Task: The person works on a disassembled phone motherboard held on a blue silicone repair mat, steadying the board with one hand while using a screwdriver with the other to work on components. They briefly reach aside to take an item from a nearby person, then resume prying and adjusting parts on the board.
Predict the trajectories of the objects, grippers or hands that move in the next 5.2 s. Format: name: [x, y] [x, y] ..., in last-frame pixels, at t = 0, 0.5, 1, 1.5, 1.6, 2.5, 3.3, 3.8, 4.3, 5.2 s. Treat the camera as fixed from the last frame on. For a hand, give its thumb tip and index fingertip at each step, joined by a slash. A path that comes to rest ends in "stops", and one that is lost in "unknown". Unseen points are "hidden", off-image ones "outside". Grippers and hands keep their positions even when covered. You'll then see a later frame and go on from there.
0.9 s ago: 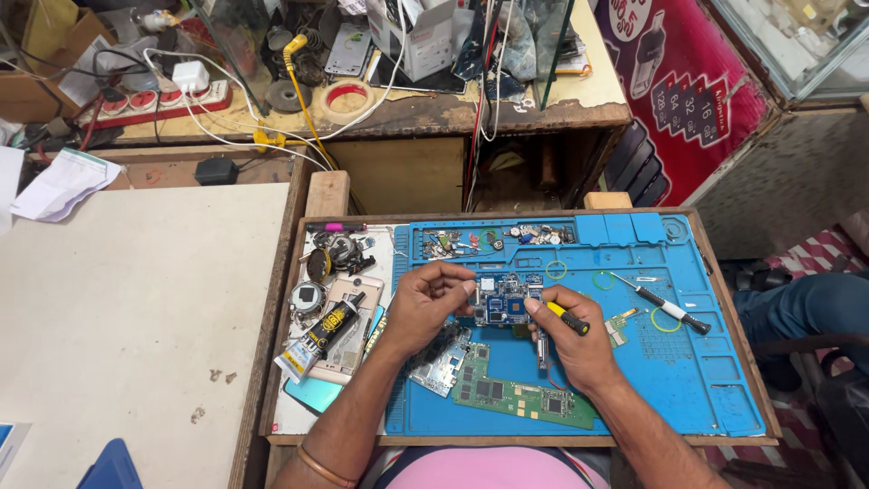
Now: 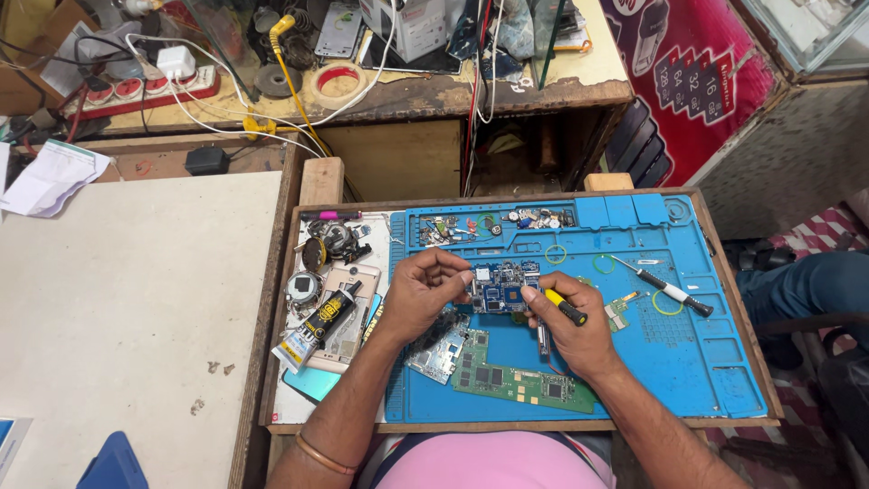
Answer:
left hand: [467, 277]/[468, 270] [467, 278]/[466, 273] [484, 304]/[476, 256] [471, 282]/[477, 271] [472, 283]/[477, 274] [497, 328]/[482, 250] [473, 284]/[478, 261] [497, 325]/[482, 256] [501, 336]/[484, 263] [492, 320]/[462, 261]

